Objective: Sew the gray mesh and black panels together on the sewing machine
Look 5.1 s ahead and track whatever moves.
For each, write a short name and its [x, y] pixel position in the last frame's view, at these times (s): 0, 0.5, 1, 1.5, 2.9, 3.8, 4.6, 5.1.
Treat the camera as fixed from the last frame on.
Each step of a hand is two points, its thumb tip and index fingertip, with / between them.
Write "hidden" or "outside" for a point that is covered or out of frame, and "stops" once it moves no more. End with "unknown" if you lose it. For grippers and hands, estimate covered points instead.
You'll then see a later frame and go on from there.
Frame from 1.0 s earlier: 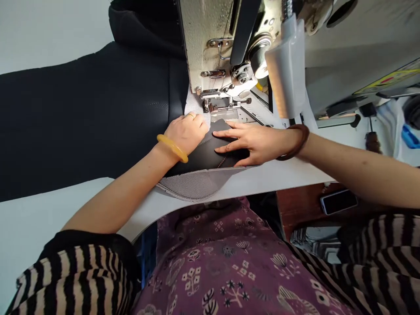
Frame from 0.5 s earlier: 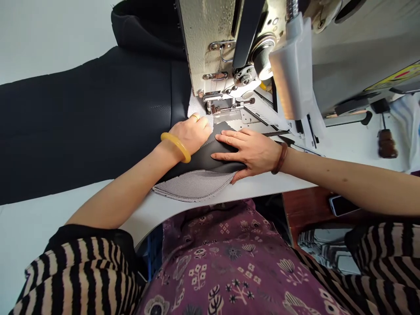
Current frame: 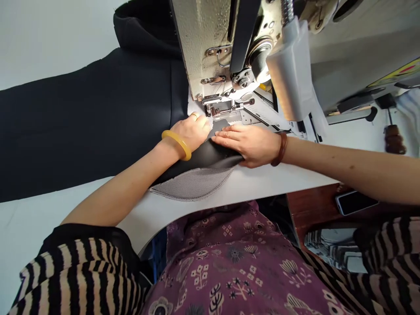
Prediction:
large black fabric panel: [121, 121] [123, 114] [119, 100] [120, 91] [130, 67] [132, 73] [134, 64] [133, 67]
right hand: [227, 159]/[210, 143] [223, 146]/[213, 143] [215, 140]/[210, 139] [208, 138]/[204, 135] [200, 150]/[194, 136] [208, 164]/[191, 151] [189, 157]/[191, 152] [188, 156]/[187, 159]

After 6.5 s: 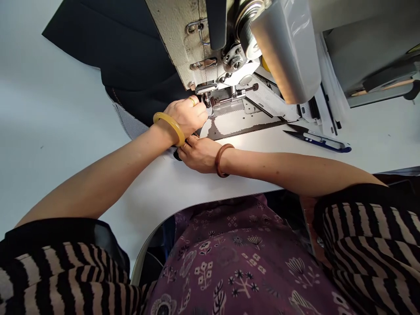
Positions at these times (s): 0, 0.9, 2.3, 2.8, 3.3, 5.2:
large black fabric panel: [131, 57] [134, 47] [132, 45] [120, 39] [133, 198] [153, 213]
right hand: [183, 153]/[181, 151] [178, 147]/[176, 144] [181, 147]/[177, 142] [190, 148]/[176, 132] [249, 169]/[239, 171] unknown

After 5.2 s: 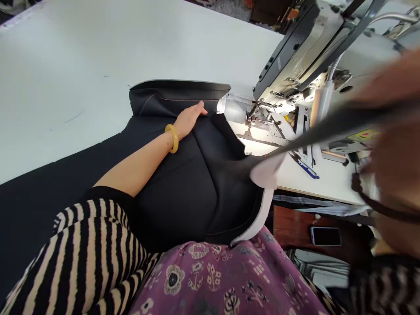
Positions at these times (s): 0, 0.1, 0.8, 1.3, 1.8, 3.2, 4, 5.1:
large black fabric panel: [167, 175] [171, 179] [182, 188] [173, 187] [185, 181] [196, 186] [193, 184] [207, 188]
curved gray mesh panel: hidden [216, 142] [180, 139] [184, 158] [207, 102] [205, 124] [207, 119] [221, 124]
left hand: [199, 100]/[207, 114] [186, 86]/[207, 108] [191, 116]/[186, 110] [189, 140]/[176, 137] [224, 102]/[224, 107] [225, 124]/[226, 123] [225, 124]/[231, 126] [238, 125]/[240, 125]

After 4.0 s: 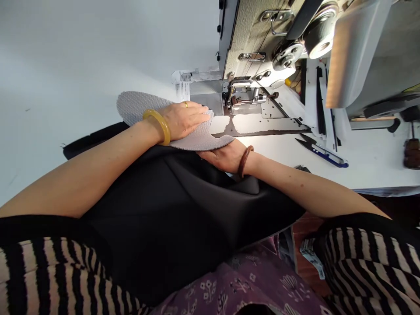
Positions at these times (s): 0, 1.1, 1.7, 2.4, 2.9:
large black fabric panel: [174, 214] [200, 211] [201, 210] [200, 219] [208, 209]
curved gray mesh panel: [174, 123] [200, 119] [201, 117] [206, 114] [211, 112]
left hand: [198, 122]/[210, 121] [217, 117]/[222, 114] [218, 117]/[223, 116] [223, 143]/[223, 132] [214, 132]/[226, 132]
right hand: [198, 150]/[196, 152] [239, 143]/[230, 146] [238, 143]/[230, 146] [236, 143]/[228, 144] [233, 142]/[226, 143]

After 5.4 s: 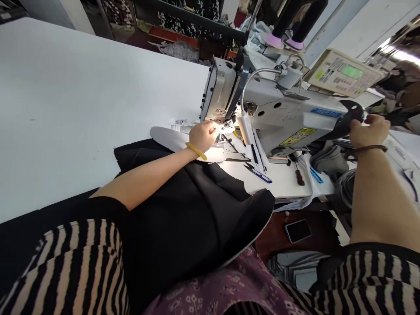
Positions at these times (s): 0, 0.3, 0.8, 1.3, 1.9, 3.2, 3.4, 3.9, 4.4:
white gooseneck lamp: [246, 129] [246, 129] [246, 129] [246, 129] [246, 126] [257, 130] stops
left hand: [214, 130]/[215, 135] [210, 147]/[208, 153] [225, 97]/[219, 104] [202, 113]/[189, 121] [141, 282]/[120, 280] [225, 115]/[217, 127] [223, 111]/[217, 125] [222, 114]/[222, 124] unknown
right hand: [365, 105]/[352, 112] [358, 101]/[351, 98] [260, 106]/[253, 106] [242, 104]/[246, 101] [238, 128]/[246, 114] [193, 171]/[189, 179] [193, 172]/[190, 179] [194, 173]/[191, 180] [190, 180]/[190, 185]

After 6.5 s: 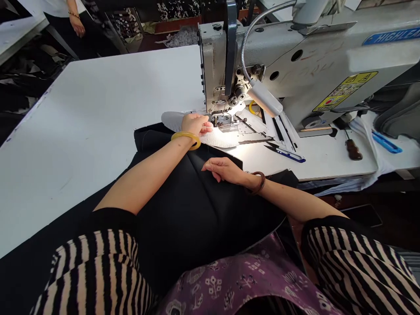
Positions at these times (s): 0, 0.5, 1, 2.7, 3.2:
blue-handled thread snips: [287, 153] [287, 153] [287, 153] [294, 154] [263, 169]
left hand: [207, 118]/[207, 120] [212, 119]/[210, 122] [227, 119]/[216, 122] [234, 164]/[229, 167] [240, 165]/[238, 167]
right hand: [203, 165]/[202, 172] [202, 170]/[204, 177] [199, 171]/[202, 176] [280, 156]/[298, 162] [259, 174]/[269, 173]

